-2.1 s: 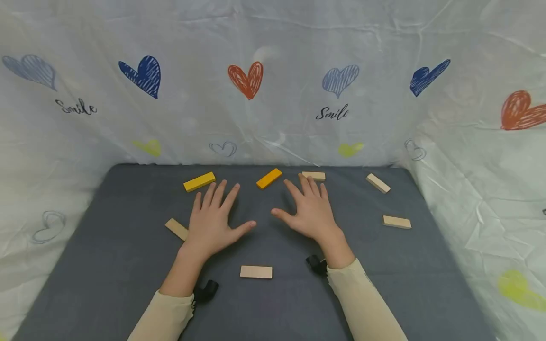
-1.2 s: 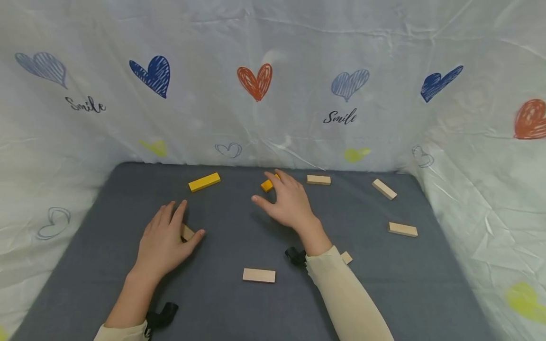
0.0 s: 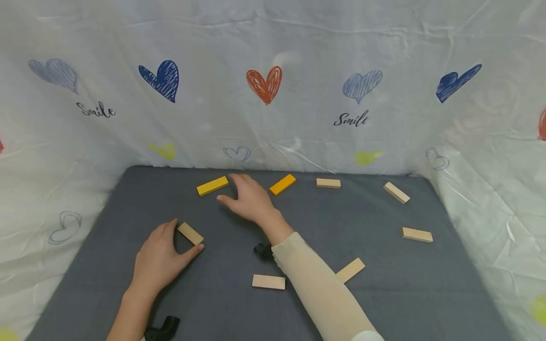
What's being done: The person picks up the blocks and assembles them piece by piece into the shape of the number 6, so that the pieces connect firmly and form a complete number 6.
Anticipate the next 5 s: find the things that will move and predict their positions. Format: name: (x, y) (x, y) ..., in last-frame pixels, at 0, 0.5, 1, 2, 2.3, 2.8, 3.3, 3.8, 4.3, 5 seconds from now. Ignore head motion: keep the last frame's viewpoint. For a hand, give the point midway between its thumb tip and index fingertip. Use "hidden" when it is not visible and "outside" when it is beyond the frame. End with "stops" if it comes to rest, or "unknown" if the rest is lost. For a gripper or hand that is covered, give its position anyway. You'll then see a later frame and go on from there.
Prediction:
plain wooden block: (190, 234) (190, 234) (190, 234) (190, 234) (190, 234) (190, 235) (195, 235) (211, 237) (234, 236) (260, 239)
yellow block: (212, 186) (212, 186) (210, 188) (216, 194) (220, 191) (222, 192) (226, 193) (232, 197) (247, 205) (269, 209)
left hand: (187, 232) (188, 234) (186, 234) (188, 236) (188, 236) (188, 238) (192, 239) (208, 238) (230, 238) (257, 240)
right hand: (221, 186) (209, 189) (199, 189) (206, 197) (210, 198) (213, 196) (218, 196) (225, 199) (239, 204) (262, 208)

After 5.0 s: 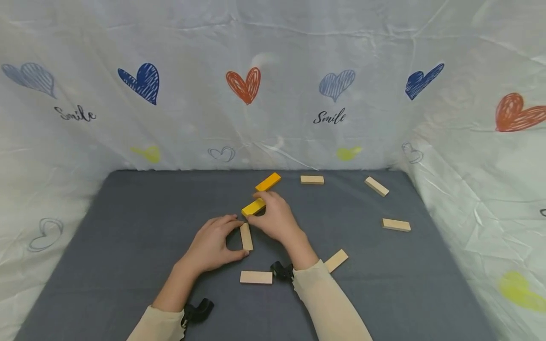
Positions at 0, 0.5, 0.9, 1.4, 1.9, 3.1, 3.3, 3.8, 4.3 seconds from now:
yellow block: (254, 207) (266, 207) stops
right hand: (248, 206) (260, 208) (259, 207) (257, 206) (258, 206) (262, 205) (262, 204) (265, 194) (264, 183)

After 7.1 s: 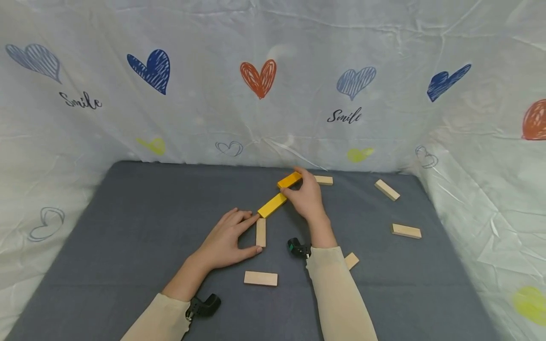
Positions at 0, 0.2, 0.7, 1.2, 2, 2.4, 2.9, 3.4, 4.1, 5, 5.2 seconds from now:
right hand: (287, 178) (289, 179) (290, 182) (290, 184) (289, 185) (289, 185) (291, 182) (294, 178) (305, 174) (312, 174) (313, 174)

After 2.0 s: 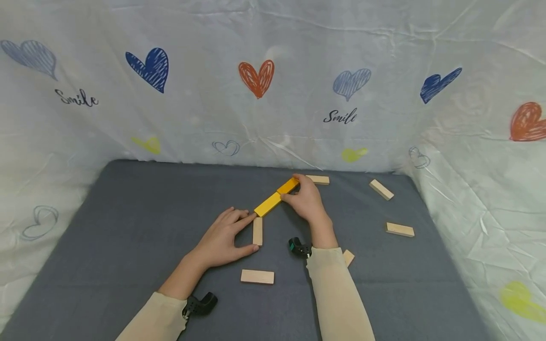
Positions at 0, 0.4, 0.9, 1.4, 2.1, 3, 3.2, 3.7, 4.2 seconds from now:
right hand: (286, 185) (286, 185) (288, 181) (291, 178) (301, 173) (308, 173) stops

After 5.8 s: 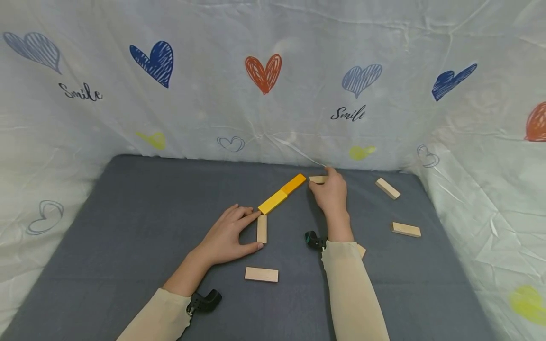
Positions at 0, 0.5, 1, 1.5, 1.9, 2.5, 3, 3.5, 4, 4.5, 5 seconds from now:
plain wooden block: (321, 180) (318, 182) (310, 187) (305, 194) (297, 201) (291, 207) (285, 211) (281, 213) stops
right hand: (317, 174) (314, 176) (306, 181) (301, 189) (293, 197) (286, 203) (280, 207) (276, 210) stops

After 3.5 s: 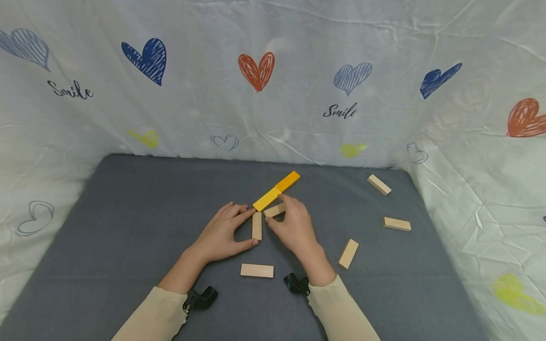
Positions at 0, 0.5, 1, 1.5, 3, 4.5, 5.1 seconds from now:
right hand: (271, 207) (269, 209) (268, 210) (269, 210) (270, 204) (300, 183) (333, 174)

